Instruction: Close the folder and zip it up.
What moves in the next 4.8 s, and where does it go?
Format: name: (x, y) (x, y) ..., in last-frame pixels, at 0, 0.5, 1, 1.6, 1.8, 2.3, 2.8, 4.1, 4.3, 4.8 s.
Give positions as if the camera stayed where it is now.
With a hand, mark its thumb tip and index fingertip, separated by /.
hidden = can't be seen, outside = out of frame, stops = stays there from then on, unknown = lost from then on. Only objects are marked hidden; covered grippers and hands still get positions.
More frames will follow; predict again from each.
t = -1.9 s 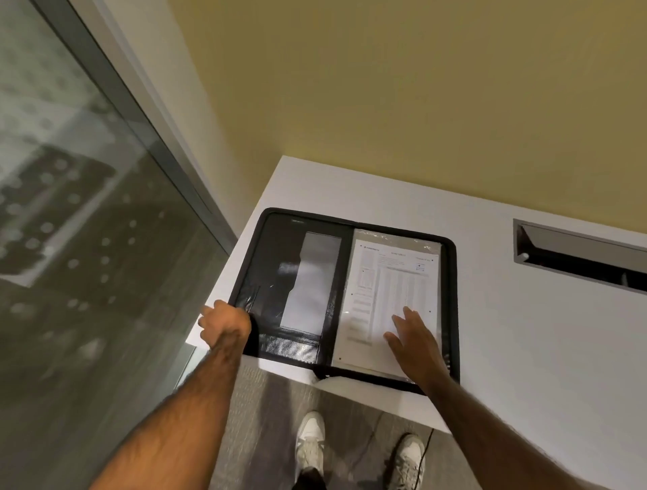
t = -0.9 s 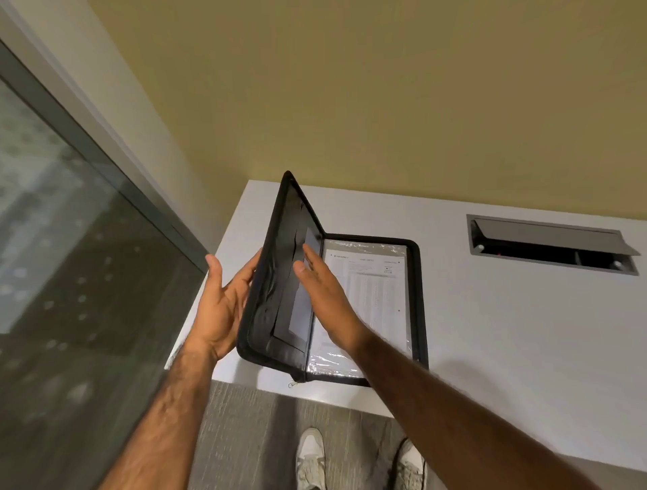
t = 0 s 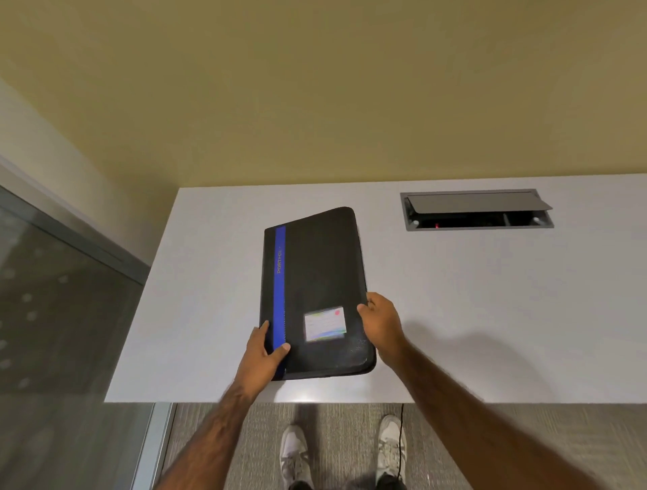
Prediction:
black zip folder with blue stripe: (316, 296) (318, 294) (320, 280) stops
left hand: (289, 347)/(269, 323) (285, 343)/(271, 317) (249, 358)/(260, 348) (266, 371)/(271, 366) (265, 374)/(272, 369) (256, 367)/(258, 369) (252, 367)/(256, 364) (270, 350)/(258, 327) (371, 353)/(345, 302) (370, 343)/(356, 307)
right hand: (363, 309)/(356, 310) (371, 331)/(371, 322) (376, 323)/(375, 308) (269, 379)/(277, 373) (268, 374)/(274, 379) (280, 363)/(284, 370) (309, 361)/(315, 366) (380, 339)/(385, 346) (379, 338)/(384, 346) (379, 338)/(382, 338)

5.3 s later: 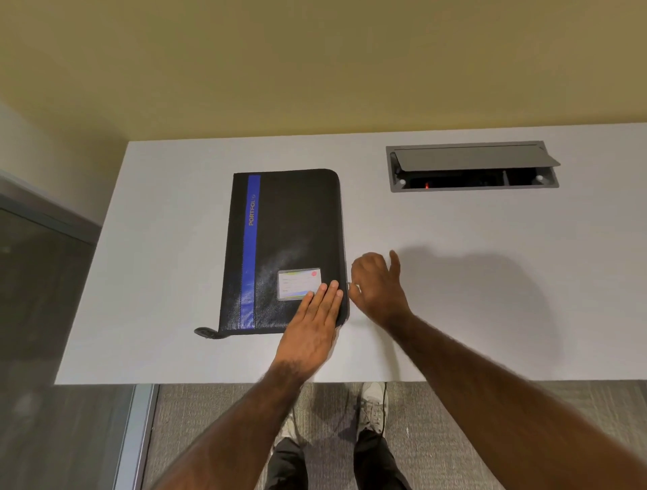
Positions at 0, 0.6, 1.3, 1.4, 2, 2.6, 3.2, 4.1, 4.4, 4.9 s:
black zip folder with blue stripe: (286, 250) (291, 272) (293, 272) (293, 272) (296, 272) (296, 268) (297, 269) (293, 274) stops
left hand: (332, 322)/(332, 290) (330, 361)/(334, 326) (326, 246)/(324, 229) (339, 221)/(336, 204) (356, 218)/(353, 200) (338, 186)/(336, 174) (325, 184)/(320, 173) (253, 189)/(241, 177) (233, 185)/(216, 185) (246, 241)/(241, 244)
right hand: (355, 281)/(360, 273) (355, 232)/(359, 218) (345, 237)/(348, 243) (343, 237)/(349, 242) (356, 221)/(347, 226) (344, 226)/(347, 233) (338, 201)/(340, 206) (343, 187)/(346, 192) (341, 191)/(344, 193) (341, 243)/(340, 240)

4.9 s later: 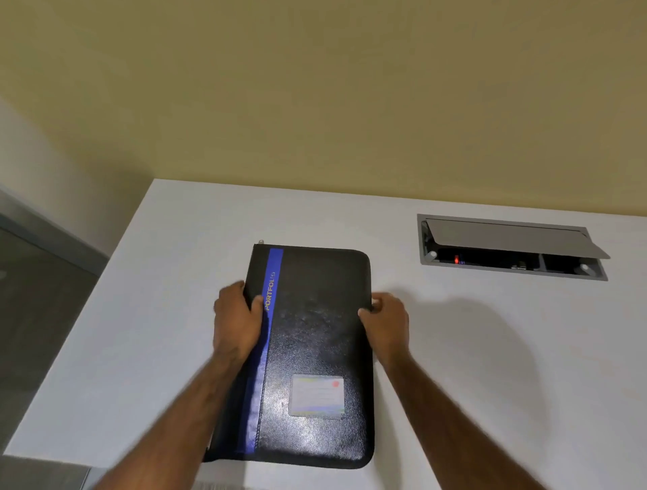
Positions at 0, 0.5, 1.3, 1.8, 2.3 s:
black zip folder with blue stripe: (301, 347) (307, 347) (323, 272) (327, 271) (325, 266)
left hand: (258, 303)/(252, 304) (254, 345)/(252, 335) (274, 268)/(270, 260) (279, 266)/(276, 258) (294, 285)/(279, 267)
right hand: (363, 318)/(363, 314) (365, 371)/(353, 343) (374, 274)/(378, 263) (379, 272)/(379, 262) (362, 288)/(373, 261)

